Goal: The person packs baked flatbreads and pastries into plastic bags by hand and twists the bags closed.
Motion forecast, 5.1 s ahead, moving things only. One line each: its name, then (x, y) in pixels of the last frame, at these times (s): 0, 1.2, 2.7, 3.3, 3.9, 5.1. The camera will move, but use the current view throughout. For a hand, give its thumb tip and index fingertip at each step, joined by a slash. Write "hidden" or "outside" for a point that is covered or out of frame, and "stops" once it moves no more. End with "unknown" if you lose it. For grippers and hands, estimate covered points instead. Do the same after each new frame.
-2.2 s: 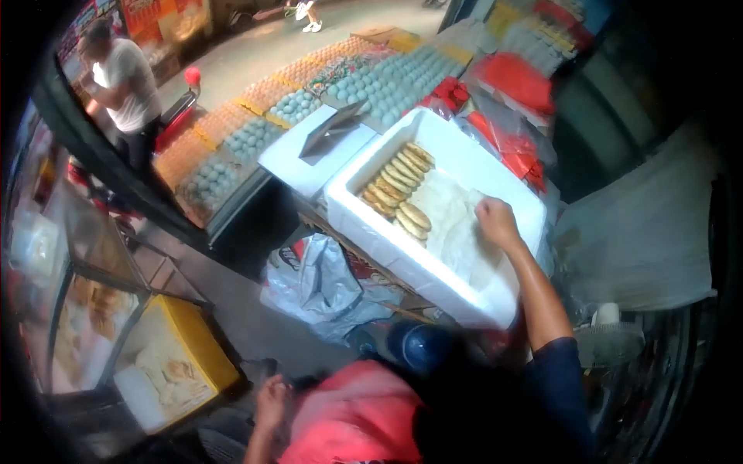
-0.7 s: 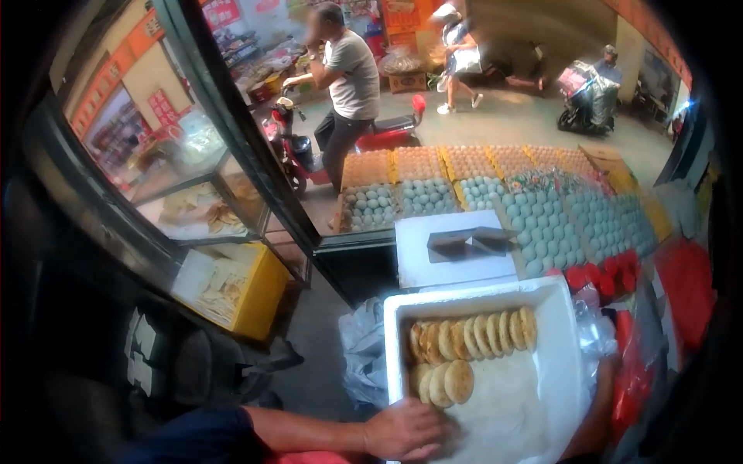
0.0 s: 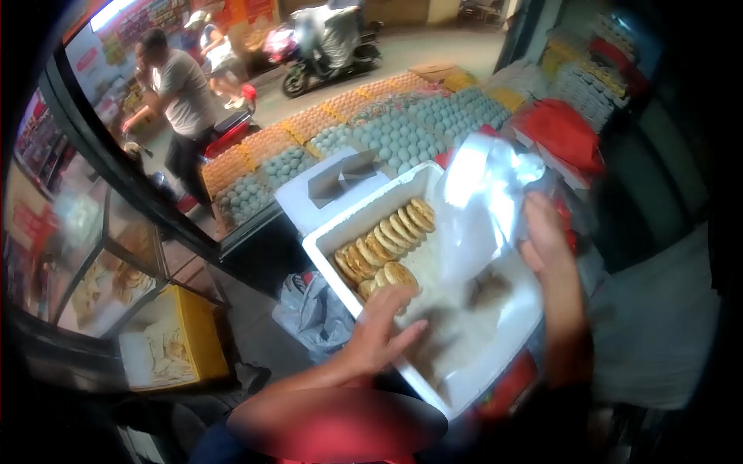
clear plastic bag: (482, 203) (195, 366) (138, 374) (138, 379) (155, 397) (131, 369)
left hand: (422, 329)/(416, 290) (157, 370)/(164, 359) (140, 403)/(135, 406) (133, 400)/(130, 397) (158, 461)/outside (136, 373)/(129, 364)
right hand: (520, 189)/(506, 183) (209, 358)/(206, 350) (123, 353)/(130, 356) (129, 366)/(132, 368) (147, 388)/(154, 388) (128, 367)/(129, 368)

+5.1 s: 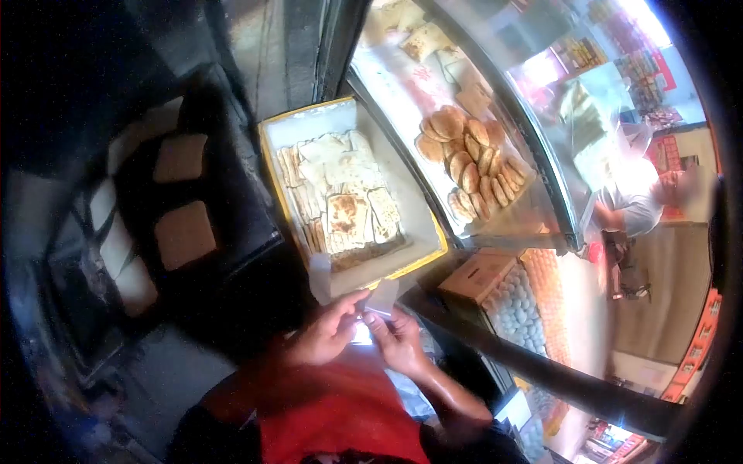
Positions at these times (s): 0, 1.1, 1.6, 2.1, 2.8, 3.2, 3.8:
clear plastic bag: (360, 311) (392, 334) (405, 323) (396, 297) (422, 323) (326, 332) (318, 327)
square baked flatbread: (347, 220) (347, 220) (347, 220) (347, 220) (347, 220) (358, 214) (375, 204)
left hand: (356, 326)/(362, 291) (373, 326)/(378, 331) (391, 332)/(393, 330) (338, 252)/(336, 251) (410, 309)/(414, 304) (321, 323)/(318, 327) (316, 326)/(309, 328)
right hand: (367, 320)/(361, 309) (405, 323)/(395, 327) (421, 327)/(406, 320) (450, 320)/(447, 324) (432, 313)/(427, 312) (359, 250)/(363, 246) (377, 216)/(381, 211)

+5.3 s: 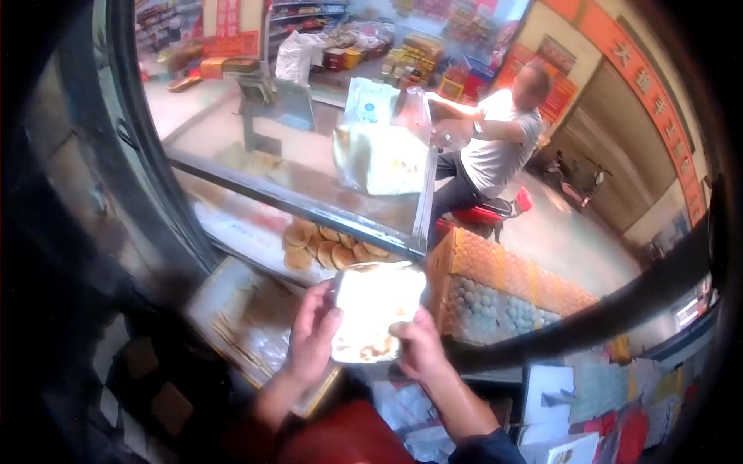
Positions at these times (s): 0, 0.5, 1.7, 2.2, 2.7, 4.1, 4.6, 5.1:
square baked flatbread: (376, 311) (463, 109) (409, 173) hidden hidden hidden hidden hidden
plastic bag of square flatbreads: (381, 157) (391, 163) (395, 177) (407, 175) (410, 178) (412, 177) (413, 181) (408, 153)
left hand: (335, 309)/(334, 281) (391, 147)/(384, 117) (399, 197)/(400, 168) (398, 165)/(394, 157) (411, 171)/(406, 166) (393, 135)/(391, 132) (437, 213)/(430, 165) (382, 60)/(390, 66)
right hand: (393, 326)/(385, 297) (480, 120)/(471, 103) (428, 165)/(408, 155) (440, 145)/(447, 151) (450, 138)/(452, 143) (449, 132)/(450, 133) (463, 158)/(453, 147) (459, 101)/(458, 119)

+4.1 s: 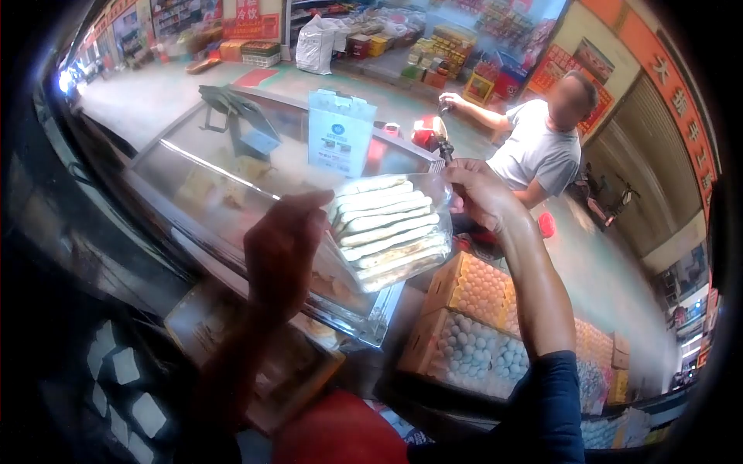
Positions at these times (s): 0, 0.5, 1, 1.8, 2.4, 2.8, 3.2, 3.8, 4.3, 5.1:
plastic bag of square flatbreads: (388, 231) (393, 233) (379, 204) (358, 220) (360, 221) (358, 223) (355, 225) (358, 226) (355, 228) (349, 187)
left hand: (319, 216)/(325, 203) (397, 309)/(397, 239) (295, 82)/(325, 86) (296, 197)/(274, 143) (282, 223)/(262, 172) (282, 223)/(264, 173) (278, 222)/(264, 169) (270, 220)/(265, 165) (277, 237)/(277, 169) (247, 107)/(273, 90)
right hand: (444, 176)/(444, 178) (457, 222)/(444, 203) (459, 135)/(454, 165) (416, 260)/(424, 218) (371, 273)/(374, 257) (359, 273)/(367, 234) (351, 275)/(364, 219) (339, 273)/(362, 200) (346, 225)/(371, 175) (432, 124)/(427, 136)

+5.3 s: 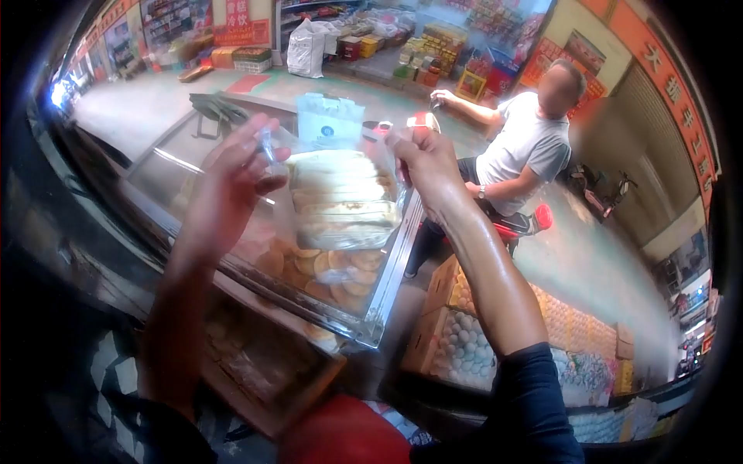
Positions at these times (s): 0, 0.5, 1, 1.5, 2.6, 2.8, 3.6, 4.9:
clear plastic bag: hidden hidden (257, 366) (257, 366) (246, 400) (254, 406) (258, 436) (276, 439)
left hand: (245, 135)/(263, 119) (269, 361)/(275, 360) outside outside (225, 418)/(249, 415) (226, 408)/(246, 405) (242, 457)/(221, 435) (255, 443)/(256, 442)
right hand: (395, 139)/(390, 147) (288, 356)/(288, 323) (332, 460)/(339, 436) (275, 392)/(279, 386) (260, 427)/(255, 422) (264, 453)/(260, 445) (250, 445)/(249, 444) (257, 432)/(254, 435)

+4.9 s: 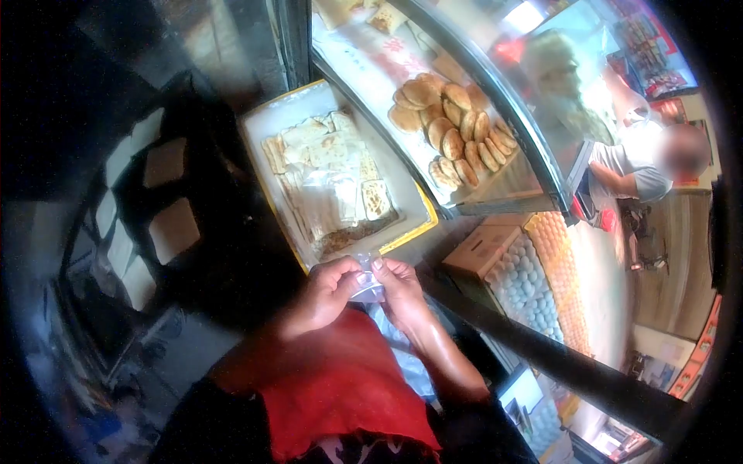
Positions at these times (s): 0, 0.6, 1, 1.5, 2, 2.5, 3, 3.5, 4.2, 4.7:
clear plastic bag: (365, 282) (358, 295) (315, 284) (323, 290) (320, 277) (336, 250) (344, 263) (345, 248) (358, 244) (342, 221)
left hand: (361, 279)/(363, 278) (348, 292)/(351, 298) (299, 264)/(306, 247) (290, 297)/(292, 292) (284, 297)/(287, 287) (292, 262)/(295, 254) (288, 267)/(299, 256) (313, 268)/(311, 264) (321, 254)/(324, 247) (317, 226)/(319, 218)
right hand: (374, 263)/(364, 267) (366, 270)/(361, 275) (333, 315)/(337, 314) (369, 284)/(372, 283) (357, 246)/(362, 251) (374, 227)/(373, 225) (407, 244)/(408, 239) (416, 119)/(415, 122) (416, 80)/(408, 87) (414, 100)/(412, 111)

